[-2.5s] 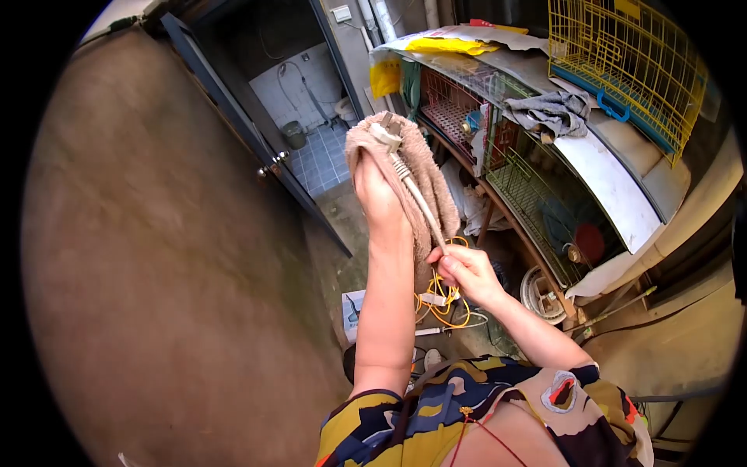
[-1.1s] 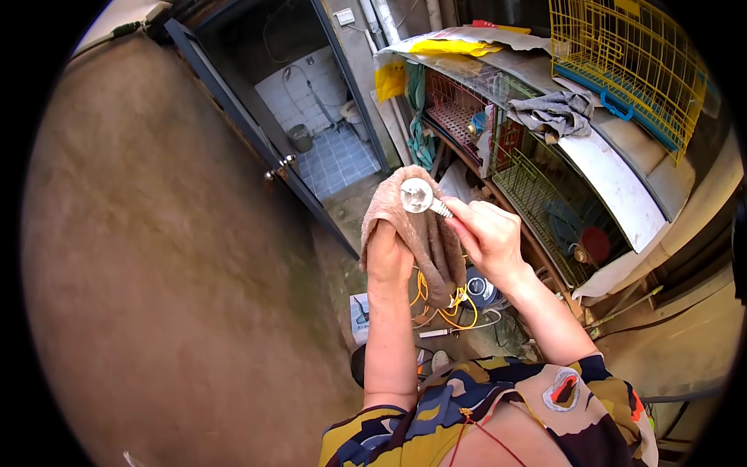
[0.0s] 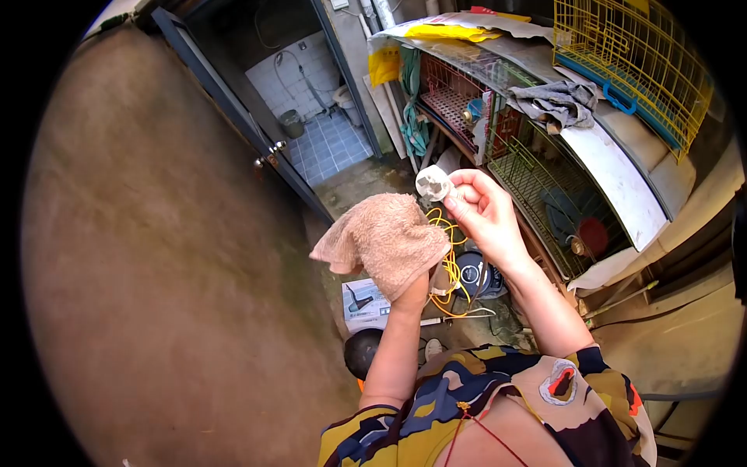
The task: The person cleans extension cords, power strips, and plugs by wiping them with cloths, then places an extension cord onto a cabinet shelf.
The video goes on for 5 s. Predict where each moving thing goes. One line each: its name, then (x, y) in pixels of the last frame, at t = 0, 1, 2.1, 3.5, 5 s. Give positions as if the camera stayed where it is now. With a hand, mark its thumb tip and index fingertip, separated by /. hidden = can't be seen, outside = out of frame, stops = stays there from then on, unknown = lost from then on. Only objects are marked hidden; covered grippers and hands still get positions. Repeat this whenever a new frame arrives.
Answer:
beige fluffy towel: (385, 237) (385, 204) (403, 202) (410, 195) (455, 214)
white power strip with black end and cord: (434, 184) (437, 179) (451, 177) (451, 177) (453, 165)
left hand: (433, 235)/(392, 212) (421, 197)/(396, 173) (437, 195)/(436, 177) (390, 174)/(409, 158) (439, 166)/(443, 138)
right hand: (446, 200)/(445, 183) (443, 202)/(443, 166) (463, 194)/(448, 165) (463, 175)/(457, 143) (468, 182)/(472, 124)

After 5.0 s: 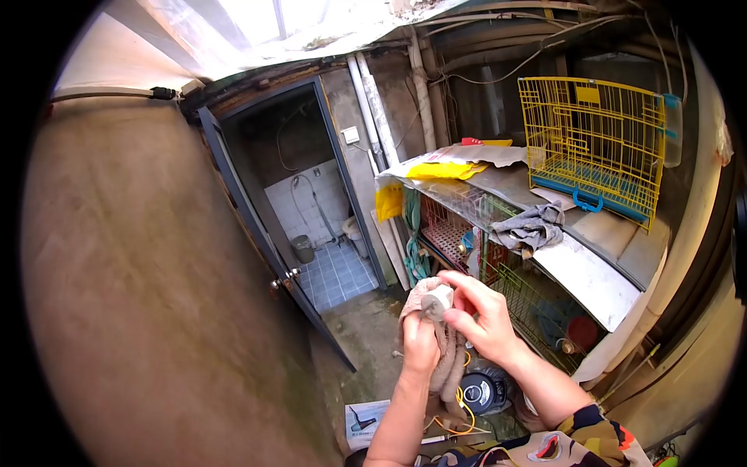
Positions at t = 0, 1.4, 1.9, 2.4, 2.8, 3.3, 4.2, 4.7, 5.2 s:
beige fluffy towel: (441, 339) (409, 377) (393, 356) (392, 352) (422, 385) (493, 394) (641, 383) (671, 394) (689, 410)
white power strip with black end and cord: (437, 304) (441, 317) (463, 316) (404, 298) (440, 321) (515, 362) (627, 415) (654, 422) (659, 439)
left hand: (428, 304)/(431, 283) (413, 360)/(416, 358) (407, 356)/(409, 356) (369, 319)/(380, 302) (420, 378)/(423, 374) unknown
right hand: (445, 316)/(448, 275) (549, 45)/(547, 52) (549, 272)/(554, 269) (499, 318)/(502, 315) (535, 216)/(540, 214) unknown

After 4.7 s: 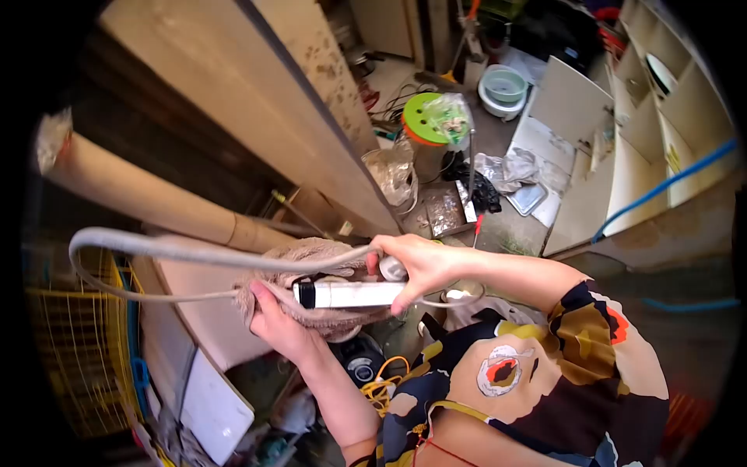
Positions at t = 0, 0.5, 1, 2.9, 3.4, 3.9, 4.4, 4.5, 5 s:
beige fluffy towel: (306, 266) (332, 231) (354, 216) (531, 66) (519, 49) (510, 47) (502, 59) (503, 61) (521, 99)
white power strip with black end and cord: (350, 294) (379, 289) (441, 214) (549, 50) (538, 82) (533, 77) (507, 89) (506, 87) (550, 73)
left hand: (249, 287)/(251, 271) (275, 254)/(280, 221) (340, 221)/(332, 197) (557, 77)/(551, 67) (529, 34)/(532, 34) (518, 24)/(535, 31) (521, 51)/(521, 42) (533, 69)/(528, 47) (534, 116)/(534, 93)
right hand: (399, 313)/(379, 267) (399, 320)/(399, 274) (462, 260)/(460, 212) (545, 87)/(558, 72) (541, 112)/(549, 82) (542, 96)/(543, 83) (539, 90)/(537, 97) (552, 79)/(550, 89) (555, 61)/(562, 71)

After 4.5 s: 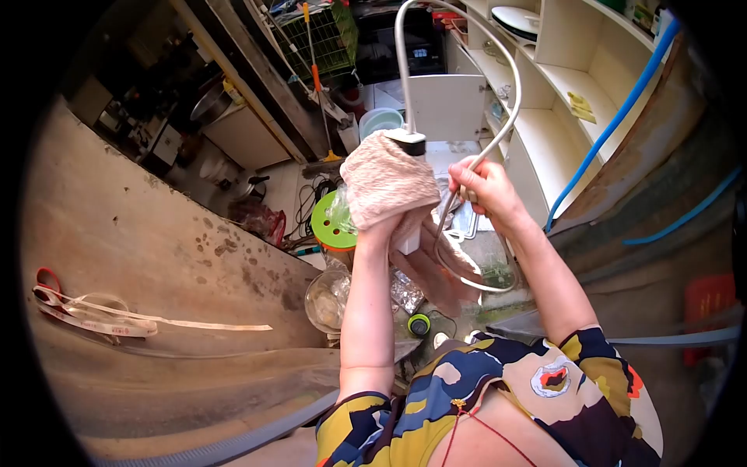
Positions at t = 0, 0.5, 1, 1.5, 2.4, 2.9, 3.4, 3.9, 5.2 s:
beige fluffy towel: (389, 187) (427, 203) (415, 246) (379, 236) (372, 246) (388, 176) (405, 194) stops
white power strip with black end and cord: (409, 216) (444, 160) (427, 184) (428, 193) (427, 189) (426, 209) (483, 128) (554, 158) (558, 153)
left hand: (425, 174)/(406, 146) (450, 215)/(435, 185) (400, 214)/(407, 200) (365, 212)/(385, 200) (358, 220)/(359, 206) (397, 154)/(397, 144) (377, 177)/(371, 169) (371, 170)/(370, 168) (383, 179)/(377, 181)
right hand: (451, 172)/(453, 179) (449, 158)/(458, 156) (458, 131)/(462, 137) (475, 144)/(470, 152) (461, 168)/(457, 160) (422, 188)/(416, 179) (477, 115)/(483, 113) (547, 146)/(553, 143) (564, 163)/(566, 158)

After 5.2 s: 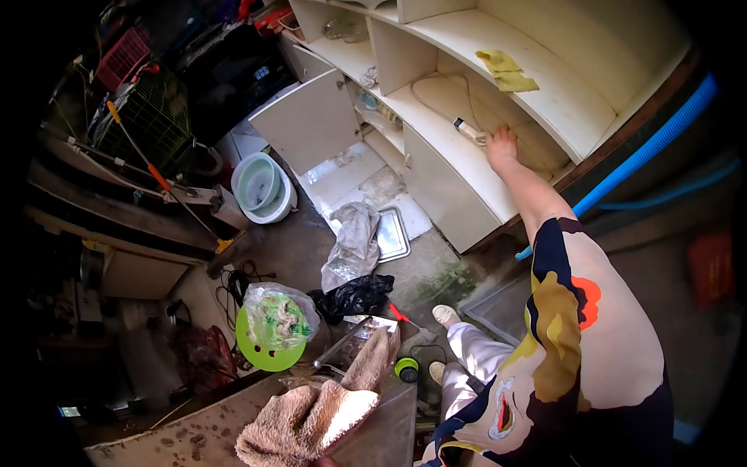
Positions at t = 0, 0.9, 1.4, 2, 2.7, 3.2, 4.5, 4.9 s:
beige fluffy towel: (313, 414) (321, 354) (425, 329) (528, 420) (621, 427) outside hidden hidden
left hand: (277, 433)/(271, 433) (283, 389)/(255, 367) (341, 403)/(387, 322) (505, 402)/(506, 392) (610, 424)/(618, 402) (630, 438)/(640, 434) unknown
right hand: (491, 145)/(489, 135) (423, 179)/(424, 177) (481, 321)/(448, 321) (549, 426)/(547, 416) (629, 435)/(617, 433) outside unknown

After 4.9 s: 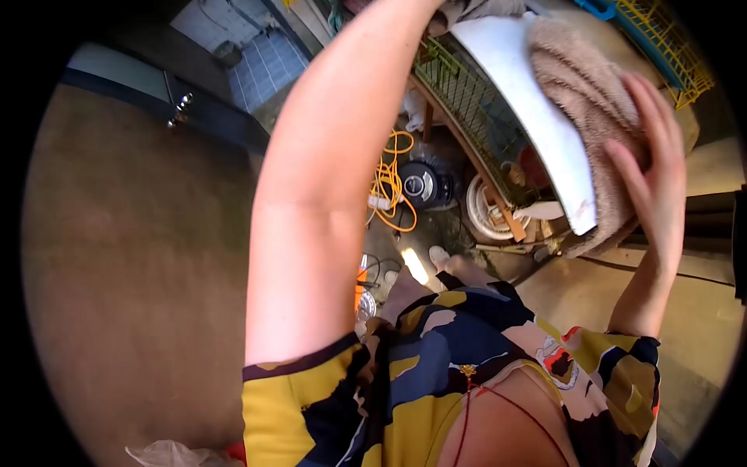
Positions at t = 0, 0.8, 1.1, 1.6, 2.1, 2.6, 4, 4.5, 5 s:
gray cloth: (401, 77) (314, 252) (327, 282) (348, 279) (347, 282) (327, 267) (272, 284) (231, 232) (249, 166)
off-white extension cord with orange socket: (341, 190) (341, 190) (341, 190) (342, 190) (348, 199) (307, 162) (366, 189) (332, 111) (301, 157)

